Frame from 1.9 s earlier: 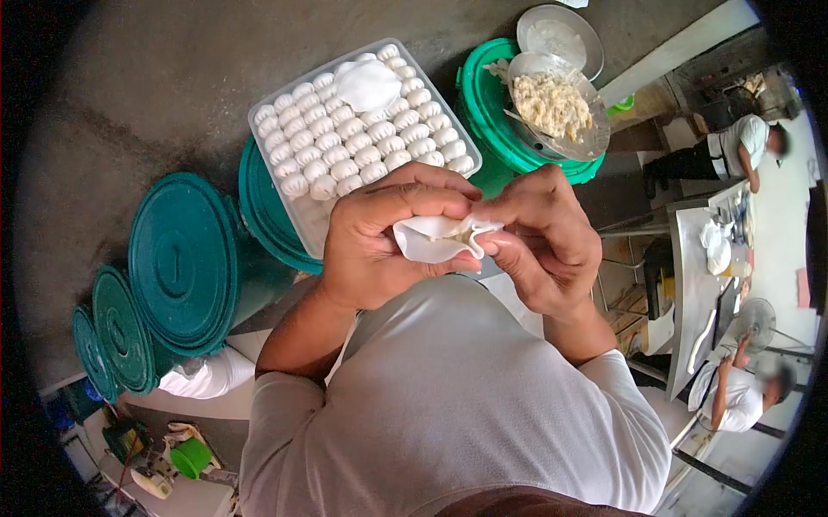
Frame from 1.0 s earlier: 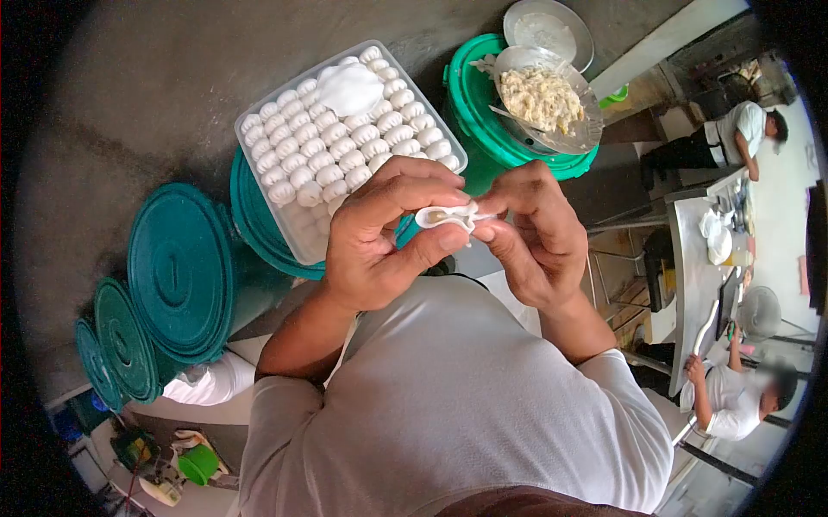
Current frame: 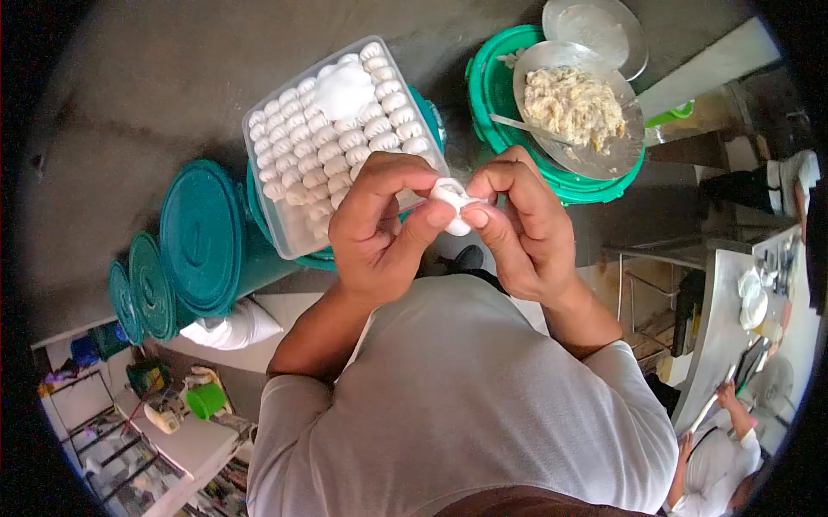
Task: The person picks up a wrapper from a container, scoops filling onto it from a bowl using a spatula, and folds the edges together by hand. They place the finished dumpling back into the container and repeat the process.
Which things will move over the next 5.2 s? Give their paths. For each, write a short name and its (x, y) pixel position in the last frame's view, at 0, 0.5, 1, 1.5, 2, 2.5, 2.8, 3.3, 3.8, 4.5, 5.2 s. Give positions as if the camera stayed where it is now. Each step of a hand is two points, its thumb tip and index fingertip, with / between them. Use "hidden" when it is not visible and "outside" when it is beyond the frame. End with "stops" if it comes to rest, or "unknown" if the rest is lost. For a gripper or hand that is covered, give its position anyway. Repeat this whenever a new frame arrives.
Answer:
white pleated dumpling: (454, 204) (415, 232) (336, 241) (312, 208) (216, 187) (239, 208) (281, 203) (297, 195) stops
white dough wrapper (dumpling): (344, 92) (344, 92) (344, 92) (344, 92) (344, 92) (344, 92) (344, 92) (344, 92) (344, 92) (322, 81) (328, 90)
left hand: (441, 203)/(434, 175) (389, 226)/(386, 209) (282, 236)/(323, 217) (286, 223)/(293, 188) (211, 200)/(201, 177) (229, 218)/(219, 197) (270, 215)/(264, 196) (275, 213)/(265, 179) (265, 207)/(240, 162) (258, 196)/(250, 171) (282, 94)/(285, 86)
right hand: (469, 213)/(474, 194) (413, 238)/(421, 217) (329, 256)/(315, 241) (301, 198)/(316, 204) (273, 178)/(286, 115) (285, 199)/(256, 153) (292, 191)/(272, 147) (294, 203)/(275, 149) (290, 178)/(275, 130) (322, 107)/(321, 97) (326, 80)/(330, 74)

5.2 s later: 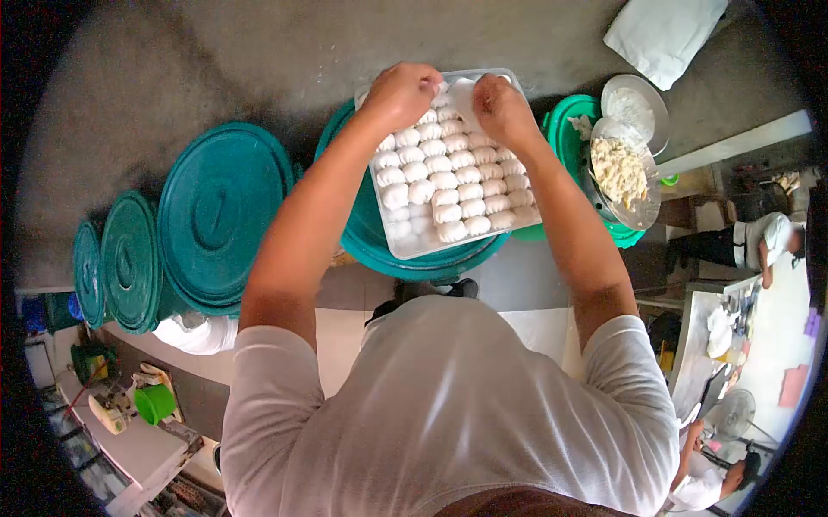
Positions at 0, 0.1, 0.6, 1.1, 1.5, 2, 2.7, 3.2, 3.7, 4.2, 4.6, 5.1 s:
white dough wrapper (dumpling): (466, 101) (471, 101) (480, 105) (506, 121) (497, 140) (494, 171) (496, 147) (493, 160) (504, 149) (579, 190) (645, 224) (641, 250)
left hand: (438, 85)/(435, 79) (448, 72)/(450, 67) (466, 75)/(469, 72) (510, 103)/(515, 96) (501, 124)/(510, 116) (519, 133)/(528, 125) (486, 148)/(494, 127) (487, 154)/(496, 137) (472, 138)/(485, 120) (510, 146)/(510, 125) (653, 227)/(654, 218) (610, 195)/(611, 188)
right hand: (478, 92)/(478, 88) (491, 92)/(491, 90) (525, 138)/(521, 143) (518, 116)/(527, 131) (514, 132)/(518, 138) (504, 156)/(508, 134) (506, 150)/(511, 151) (507, 154)/(510, 155) (526, 155)/(513, 143) (608, 194)/(599, 174) (652, 236)/(628, 205) (656, 243)/(643, 236)

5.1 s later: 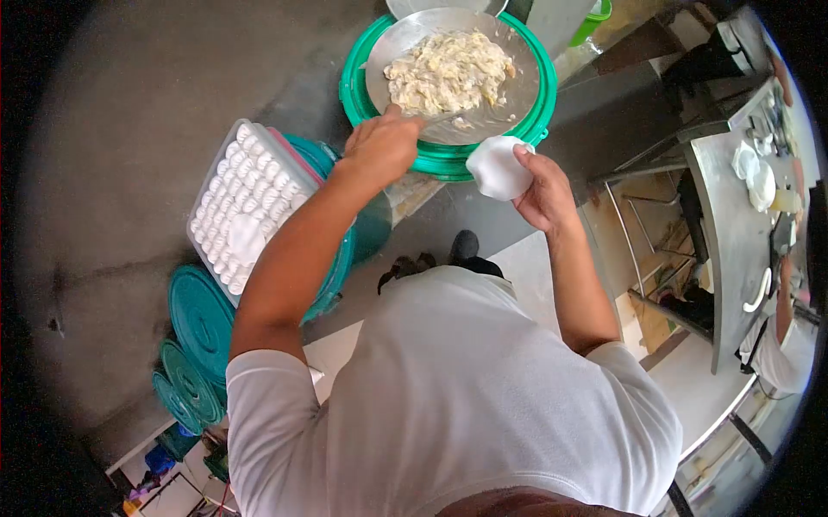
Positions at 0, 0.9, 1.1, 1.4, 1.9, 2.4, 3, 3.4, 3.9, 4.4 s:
white dough wrapper (dumpling): (499, 168) (513, 146) (515, 145) (516, 140) (515, 143) (525, 149) (513, 149) (438, 133) (242, 249) (182, 335)
metal spatula: (433, 119) (482, 147) (470, 133) (486, 138) (490, 131) (499, 148) (450, 125) (381, 149) (264, 205) hidden
left hand: (404, 134)/(412, 120) (439, 164)/(459, 150) (419, 147)/(436, 131) (441, 158)/(458, 143) (433, 157)/(451, 147) (436, 170)/(455, 156) (407, 144)/(428, 125) (423, 129)/(435, 119) (255, 283)/(250, 228) (190, 343)/(177, 306)
right hand: (517, 145)/(497, 145) (537, 121)/(517, 119) (537, 124)/(520, 123) (542, 119)/(523, 114) (540, 123)/(519, 118) (553, 129)/(526, 124) (539, 130)/(516, 129) (451, 122)/(441, 114) (261, 270)/(243, 224) (193, 339)/(173, 306)

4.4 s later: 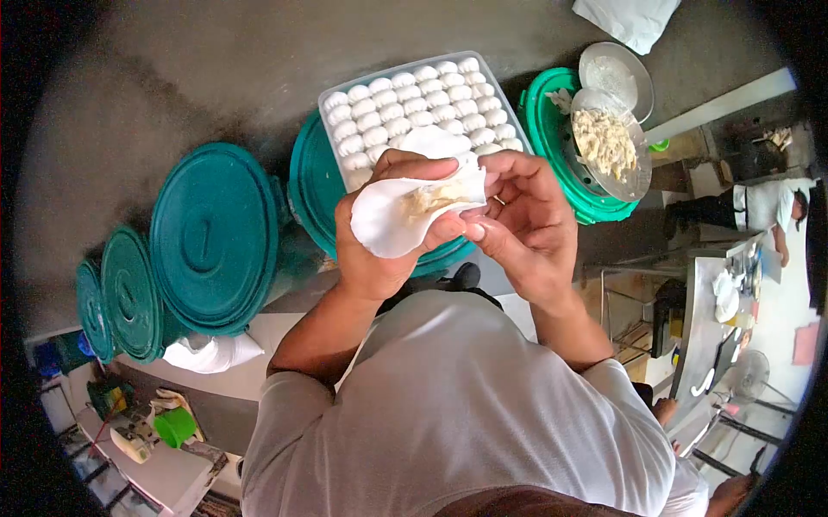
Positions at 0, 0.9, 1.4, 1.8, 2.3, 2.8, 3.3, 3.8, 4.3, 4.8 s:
white dough wrapper (dumpling): (414, 207) (399, 255) (402, 240) (407, 228) (426, 225) (436, 226) (440, 227) (449, 219) (477, 223) (504, 181)
left hand: (466, 225)/(445, 159) (450, 266)/(434, 222) (447, 255)/(434, 210) (442, 236)/(427, 198) (444, 237)/(434, 211) (443, 234)/(432, 198) (440, 232)/(431, 204) (441, 215)/(436, 195) (459, 192)/(467, 166) (487, 184)/(489, 154)
right hand: (466, 222)/(490, 156) (456, 247)/(459, 230) (460, 246)/(458, 232) (458, 234)/(455, 218) (457, 231)/(456, 212) (457, 232)/(459, 216) (456, 229)/(459, 213) (456, 218)/(462, 202) (496, 216)/(494, 198) (532, 171)/(531, 173)

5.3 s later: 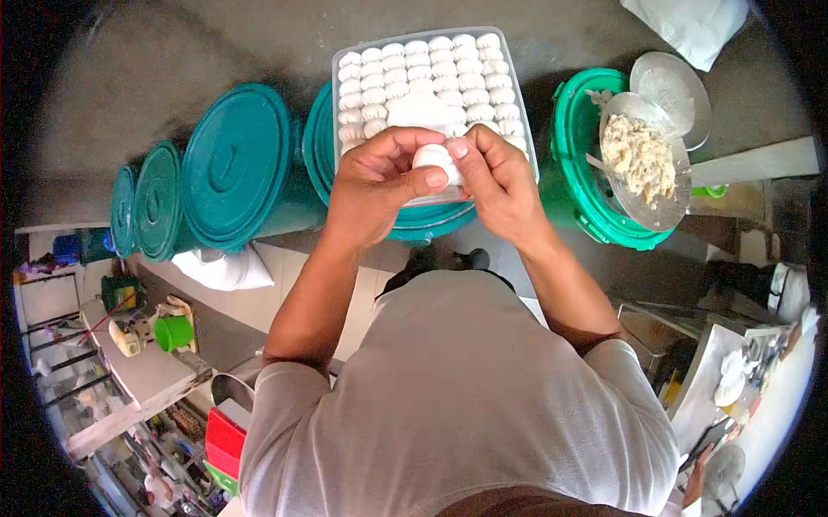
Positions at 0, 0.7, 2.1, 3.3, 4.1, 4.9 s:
white dough wrapper (dumpling): (436, 164) (284, 142) (325, 148) (374, 165) (368, 166) hidden
white dough wrapper: (424, 112) (424, 112) (424, 112) (424, 112) (405, 119) (467, 130)
left hand: (441, 174)/(440, 133) (281, 147)/(280, 119) (321, 153)/(322, 133) (367, 171)/(372, 151) (360, 162)/(361, 129) (477, 128)/(490, 114)
right hand: (454, 142)/(463, 167) (353, 149)/(359, 77) (387, 189)/(391, 178) (396, 148)/(395, 94) (414, 145)/(414, 130) (551, 113)/(510, 108)

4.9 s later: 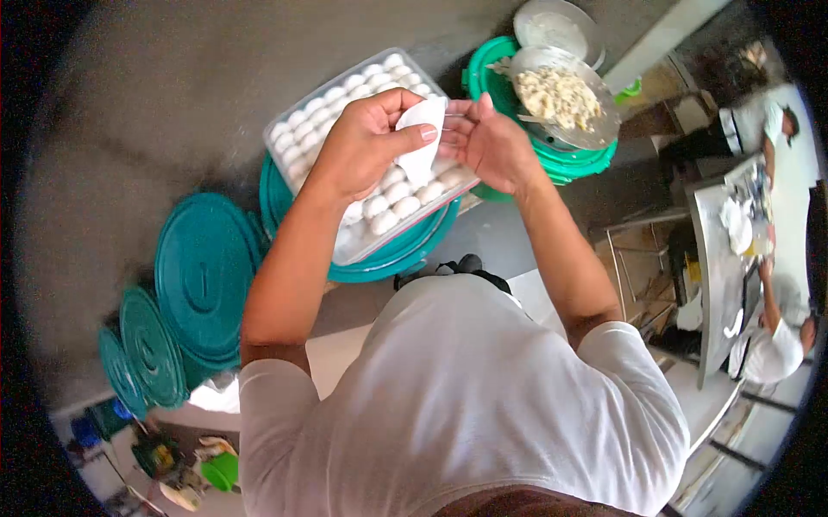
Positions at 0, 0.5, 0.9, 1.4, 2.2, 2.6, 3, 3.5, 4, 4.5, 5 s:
white dough wrapper: (420, 138) (607, 154) (627, 165) (625, 162) (630, 155) (632, 151) (632, 156) (627, 157) (629, 150) (628, 148) (638, 143)
metal spatula: (534, 120) (561, 116) (552, 103) (558, 110) (568, 128) (602, 151) (607, 149) (581, 117) (582, 125) (590, 129) (607, 146)
left hand: (433, 130)/(437, 115) (539, 122)/(538, 113) (537, 104)/(540, 101) (536, 105)/(540, 104) (544, 123)/(547, 122) (575, 148)/(581, 144) (580, 138)/(587, 137) (561, 117)/(568, 115) (557, 121)/(564, 121) (564, 121)/(570, 122) (583, 157)/(584, 151)
right hand: (481, 92)/(445, 105) (607, 146)/(585, 138) (625, 164)/(608, 160) (616, 161)/(603, 157) unknown

